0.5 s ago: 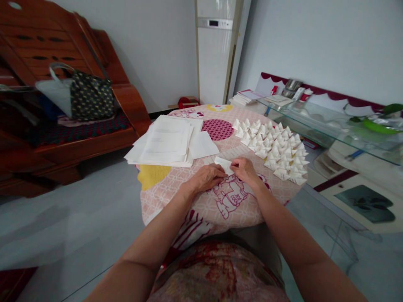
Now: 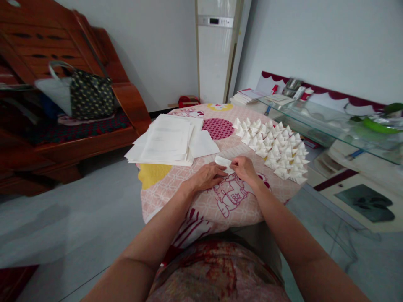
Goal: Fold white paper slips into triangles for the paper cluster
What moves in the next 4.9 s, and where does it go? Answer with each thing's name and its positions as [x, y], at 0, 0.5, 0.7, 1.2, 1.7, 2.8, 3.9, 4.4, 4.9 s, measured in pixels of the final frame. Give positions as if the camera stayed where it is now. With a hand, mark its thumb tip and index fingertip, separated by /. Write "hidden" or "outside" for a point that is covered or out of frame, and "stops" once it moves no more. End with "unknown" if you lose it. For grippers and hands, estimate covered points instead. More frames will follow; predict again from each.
right hand: [232, 166]/[230, 168] [231, 166]/[230, 168] [231, 166]/[230, 168] [235, 164]/[233, 165] [231, 172]/[230, 171] [235, 171]/[234, 170] [246, 166]/[238, 166] [240, 165]/[236, 165] [240, 165]/[237, 168]

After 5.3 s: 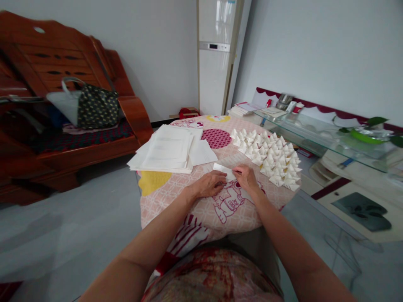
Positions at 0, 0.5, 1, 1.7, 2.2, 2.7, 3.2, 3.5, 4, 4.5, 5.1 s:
left hand: [221, 186]/[225, 187] [221, 187]/[225, 187] [222, 187]/[225, 188] [227, 185]/[227, 179] [226, 185]/[226, 182] [226, 185]/[226, 180] [225, 185]/[225, 180] [225, 185]/[225, 180] [217, 183]/[218, 186] [217, 177]/[223, 176] [216, 178]/[218, 176]
right hand: [234, 173]/[230, 174] [235, 178]/[231, 182] [233, 179]/[230, 184] [235, 181]/[232, 186] [231, 172]/[228, 171] [226, 174]/[227, 175] [232, 177]/[233, 178] [238, 177]/[237, 176] [224, 175]/[221, 176] [224, 176]/[223, 180] [226, 177]/[227, 181]

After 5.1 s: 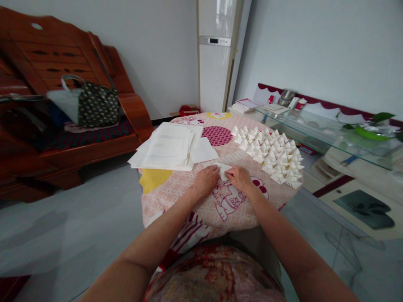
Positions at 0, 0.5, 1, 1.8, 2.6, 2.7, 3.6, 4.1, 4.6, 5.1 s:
left hand: [217, 176]/[219, 174] [215, 166]/[214, 163] [215, 164]/[214, 160] [218, 166]/[215, 167] [224, 164]/[222, 157] [223, 164]/[222, 157] [211, 170]/[216, 172] [214, 176]/[217, 178] [215, 171]/[214, 173] [214, 172]/[212, 172]
right hand: [226, 174]/[228, 179] [226, 175]/[227, 179] [227, 174]/[227, 180] [227, 174]/[228, 180] [234, 165]/[236, 158] [234, 166]/[235, 159] [231, 176]/[228, 179] [231, 178]/[226, 181] [230, 173]/[232, 177] [231, 173]/[232, 176]

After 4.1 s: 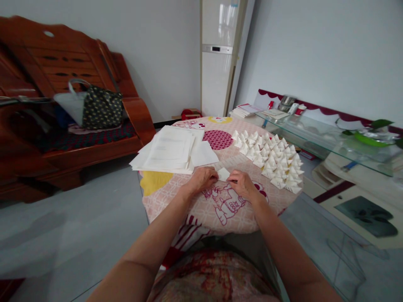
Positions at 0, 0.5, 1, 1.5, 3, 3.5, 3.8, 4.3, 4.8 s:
right hand: [231, 182]/[226, 185] [230, 177]/[232, 181] [231, 177]/[232, 180] [231, 177]/[233, 180] [233, 174]/[230, 174] [228, 179]/[230, 179] [241, 182]/[243, 182] [227, 178]/[226, 179] [225, 181]/[225, 181]

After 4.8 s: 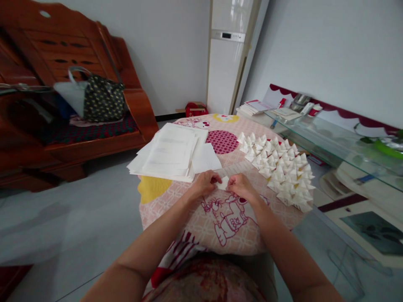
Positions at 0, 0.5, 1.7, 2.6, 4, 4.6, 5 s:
white folded paper slip: [224, 183] [224, 185] [227, 162] [227, 162] [229, 166] stops
left hand: [212, 186]/[221, 183] [215, 160]/[227, 159] [229, 158]/[226, 155] [225, 159]/[220, 155] [229, 157]/[223, 165] [230, 158]/[225, 164] [234, 162]/[228, 158]
right hand: [228, 189]/[228, 189] [230, 190]/[230, 182] [227, 159]/[227, 163] [226, 159]/[226, 164] [230, 162]/[229, 163] [232, 162]/[230, 164] [233, 159]/[234, 165]

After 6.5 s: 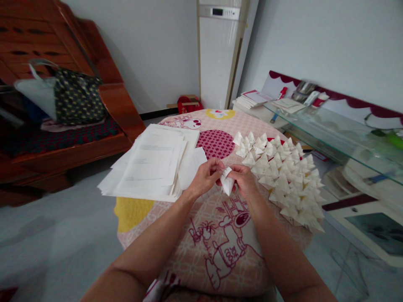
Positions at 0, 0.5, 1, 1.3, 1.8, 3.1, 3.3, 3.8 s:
left hand: [227, 172]/[223, 170] [225, 167]/[219, 175] [225, 166]/[217, 178] [225, 172]/[221, 177] [219, 171]/[218, 175] [232, 177]/[226, 170] [231, 175]/[226, 168] [227, 174]/[221, 176]
right hand: [225, 173]/[226, 176] [225, 174]/[227, 180] [231, 168]/[228, 174] [241, 158]/[237, 164] [230, 168]/[230, 165] [231, 170]/[231, 174] [232, 169]/[233, 173] [226, 172]/[230, 175]

